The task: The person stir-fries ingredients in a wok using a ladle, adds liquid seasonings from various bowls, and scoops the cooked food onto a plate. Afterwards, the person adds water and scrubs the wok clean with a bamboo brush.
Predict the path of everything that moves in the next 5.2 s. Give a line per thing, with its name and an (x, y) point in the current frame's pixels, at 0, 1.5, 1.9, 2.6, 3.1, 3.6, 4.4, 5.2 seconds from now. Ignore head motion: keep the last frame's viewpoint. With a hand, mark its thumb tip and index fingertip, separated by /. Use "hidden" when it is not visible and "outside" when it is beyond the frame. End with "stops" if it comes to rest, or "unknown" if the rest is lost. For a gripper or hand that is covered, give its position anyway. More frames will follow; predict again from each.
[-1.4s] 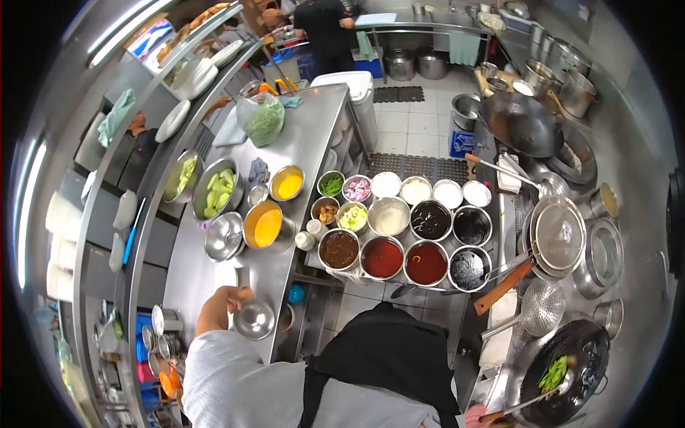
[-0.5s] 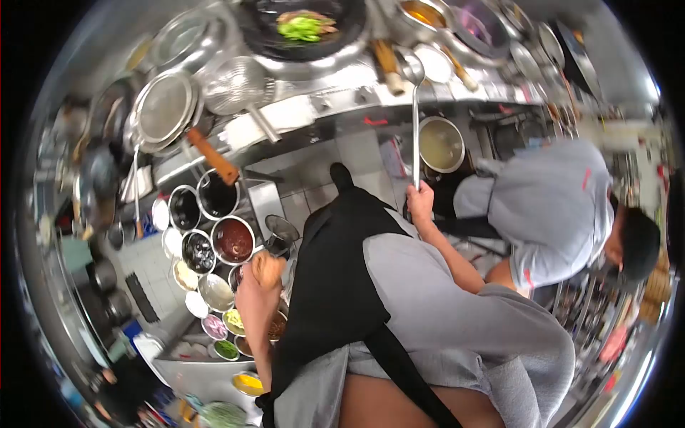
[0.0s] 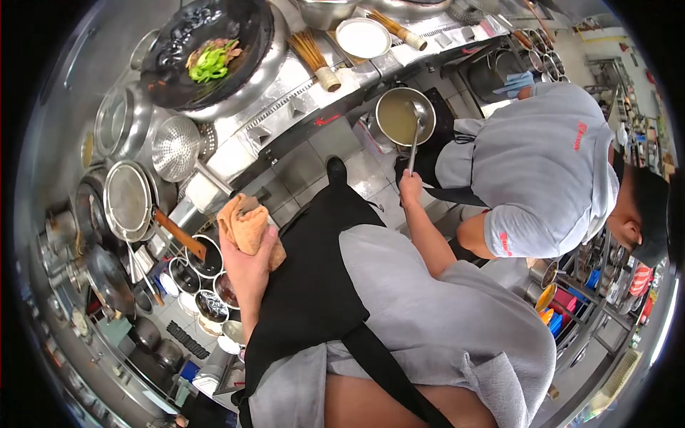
long steel ladle: (415, 141) (218, 75) (139, 70) (99, 115) (178, 58) (206, 58) (222, 45) (240, 66)
folded orange cloth: (248, 227) (198, 172) (176, 198) (164, 209) (163, 230) (242, 133) (244, 142) (244, 142)
left hand: (273, 229)/(242, 205) (194, 174)/(185, 160) (164, 200)/(154, 189) (150, 206)/(140, 201) (145, 232)/(141, 218) (242, 141)/(228, 141) (261, 210)/(266, 204) (185, 238)/(182, 250)
right hand: (407, 170)/(406, 177) (290, 108)/(294, 92) (178, 92)/(180, 89) (116, 107)/(115, 114) (221, 76)/(223, 73) (260, 96)/(261, 85) (272, 65)/(275, 63) (319, 74)/(317, 70)

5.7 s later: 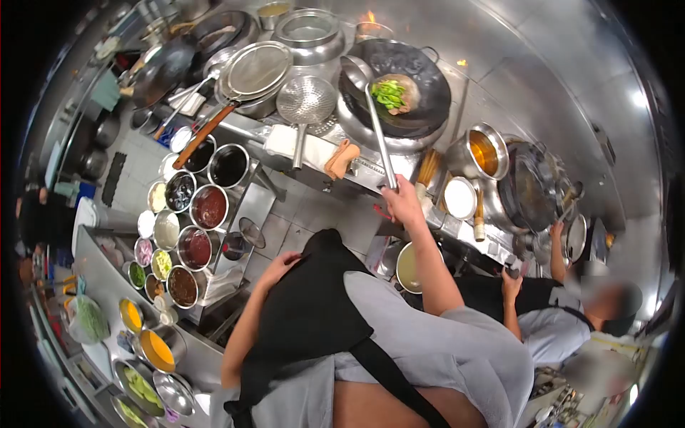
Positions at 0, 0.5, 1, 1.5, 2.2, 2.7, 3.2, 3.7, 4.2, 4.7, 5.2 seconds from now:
long steel ladle: (375, 118) (422, 135) (427, 113) (416, 119) (239, 168) (241, 196) (236, 188) (242, 184) (291, 143) (369, 101) (206, 172)
left hand: (297, 261)/(296, 252) (289, 271)/(294, 265) (290, 256)/(292, 257) (293, 257)/(294, 258) (286, 266)/(290, 264) (279, 268)/(283, 267) (280, 263)/(282, 264) (282, 255)/(284, 255) (298, 246)/(299, 247) (292, 251)/(293, 252) (269, 267)/(272, 267)
right hand: (385, 190)/(388, 183) (443, 183)/(447, 172) (421, 140)/(424, 143) (427, 154)/(429, 145) (271, 206)/(273, 204) (276, 232)/(275, 231) (277, 234)/(272, 232) (282, 228)/(278, 227) (348, 200)/(334, 195) (383, 172)/(384, 164) (247, 207)/(247, 203)

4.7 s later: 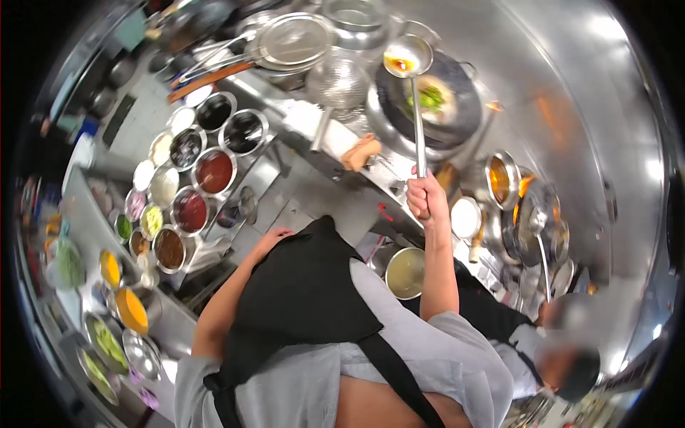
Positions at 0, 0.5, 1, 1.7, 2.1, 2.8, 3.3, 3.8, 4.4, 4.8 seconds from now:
long steel ladle: (415, 107) (223, 136) (211, 149) (322, 114) (388, 129) (183, 185) (184, 181) (269, 136) (457, 127) (467, 127)
squeeze bottle with white cap: (150, 276) (150, 276) (150, 276) (150, 276) (150, 276) (150, 276) (150, 277) (151, 284) (140, 273) (326, 101)
left hand: (292, 235)/(292, 235) (266, 247)/(268, 247) (252, 260)/(255, 260) (260, 253)/(262, 252) (259, 254)/(261, 255) (190, 279)/(188, 276) (163, 269)/(150, 279) (157, 272)/(149, 276) (141, 262)/(122, 272) (337, 108)/(322, 84)
right hand: (411, 181)/(413, 173) (259, 183)/(260, 178) (238, 198)/(240, 191) (348, 180)/(339, 175) (370, 190)/(374, 185) (215, 226)/(216, 219) (220, 222)/(218, 217) (315, 214)/(301, 208) (438, 165)/(440, 165) (448, 161)/(451, 158)

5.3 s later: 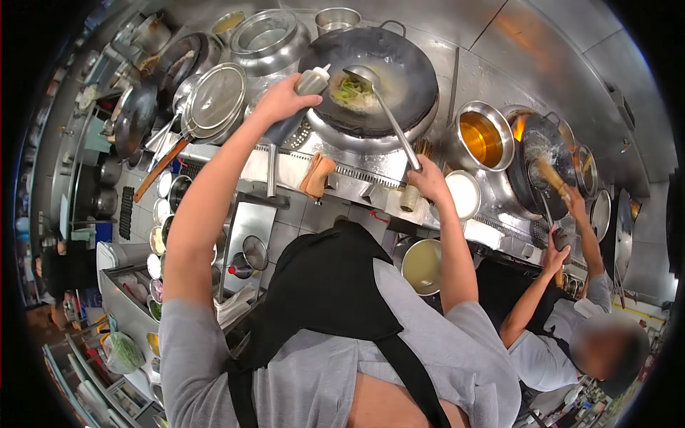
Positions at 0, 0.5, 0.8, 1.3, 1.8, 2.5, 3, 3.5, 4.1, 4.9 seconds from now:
long steel ladle: (389, 116) (395, 118) (408, 115) (388, 108) (340, 136) (135, 312) (145, 338) (158, 312) (161, 303) (156, 296)
squeeze bottle with white cap: (300, 98) (313, 95) (281, 134) (228, 220) (198, 348) (190, 347) stops
small metal spoon: hidden hidden hidden hidden hidden hidden (150, 233) (149, 215) (157, 211) (159, 217)
left hand: (319, 101)/(303, 82) (309, 107)/(307, 90) (298, 136)/(286, 114) (236, 218)/(217, 201) (198, 342)/(191, 351) (179, 345)/(186, 342) (183, 366)/(193, 376) (188, 361)/(198, 373) (187, 357)/(195, 367) (182, 346)/(187, 355)
right hand: (412, 174)/(414, 166) (412, 182)/(410, 175) (396, 162)/(399, 159) (400, 143)/(402, 131) (368, 177)/(371, 175) (166, 337)/(162, 330) (148, 232)/(148, 226) (150, 210)/(152, 210) (159, 198)/(160, 200) (161, 202)/(162, 205)

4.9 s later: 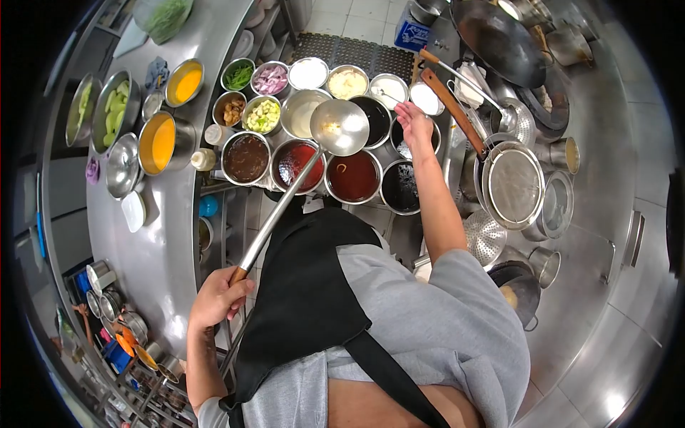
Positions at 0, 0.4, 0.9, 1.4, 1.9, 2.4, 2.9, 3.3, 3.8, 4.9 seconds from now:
long steel ladle: (300, 180) (297, 178) (281, 195) (270, 188) (258, 181) (239, 173) (213, 162) (202, 158) (202, 143) (144, 161)
small metal spoon: (389, 96) (380, 97) (362, 97) (359, 93) (362, 92) (352, 80) (309, 67) (316, 73) (305, 69) (236, 119)
left hand: (253, 284)/(243, 292) (251, 282)/(244, 288) (240, 305)/(234, 311) (229, 304)/(223, 313) (222, 296)/(219, 306) (212, 282)/(209, 293) (193, 271)/(191, 285) (183, 264)/(180, 278) (179, 243)/(181, 254) (146, 251)/(151, 258)
right hand: (411, 106)/(406, 103) (407, 102)/(399, 100) (381, 88)/(375, 86) (382, 88)/(376, 86) (384, 92)/(379, 87) (382, 84)/(374, 81) (326, 65)/(323, 66) (341, 67)/(336, 66) (317, 74)/(317, 67) (242, 113)/(239, 118)

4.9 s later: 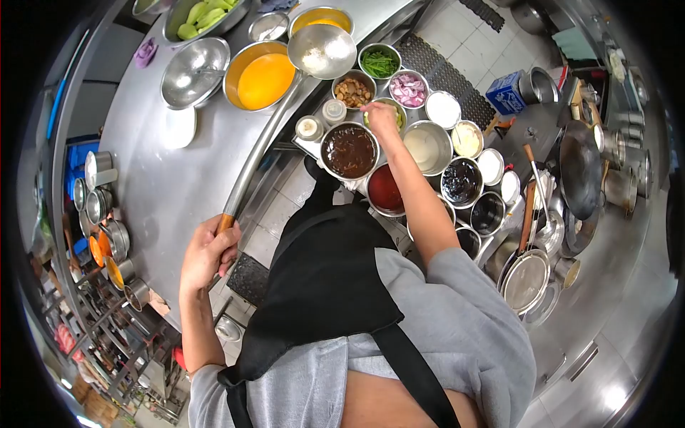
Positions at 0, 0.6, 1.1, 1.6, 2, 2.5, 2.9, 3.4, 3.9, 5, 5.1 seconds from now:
long steel ladle: (278, 112) (288, 120) (300, 137) (302, 146) (308, 162) (301, 164) (247, 133) (313, 109) (465, 405) (505, 393) (520, 383)
small metal spoon: (360, 106) (388, 89) (403, 98) (392, 130) (403, 133) (386, 111) (381, 84) hidden hidden hidden hidden
left hand: (237, 229)/(237, 238) (251, 228)/(249, 238) (264, 244)/(260, 254) (264, 255)/(262, 262) (276, 261)/(271, 270) (258, 253)/(253, 264) (205, 217)/(203, 225) (210, 213)/(206, 213) (378, 388)/(392, 381) (422, 341)/(432, 330) (430, 346)/(432, 336)
right hand: (370, 106)/(363, 108) (403, 114)/(394, 112) (424, 127)/(420, 122) (405, 140)/(397, 141) (424, 155)/(414, 154) (395, 124)/(394, 117) (392, 120)/(382, 117) (362, 148)/(361, 147) (419, 389)/(427, 382) (489, 393)/(490, 391) (508, 384)/(508, 382)

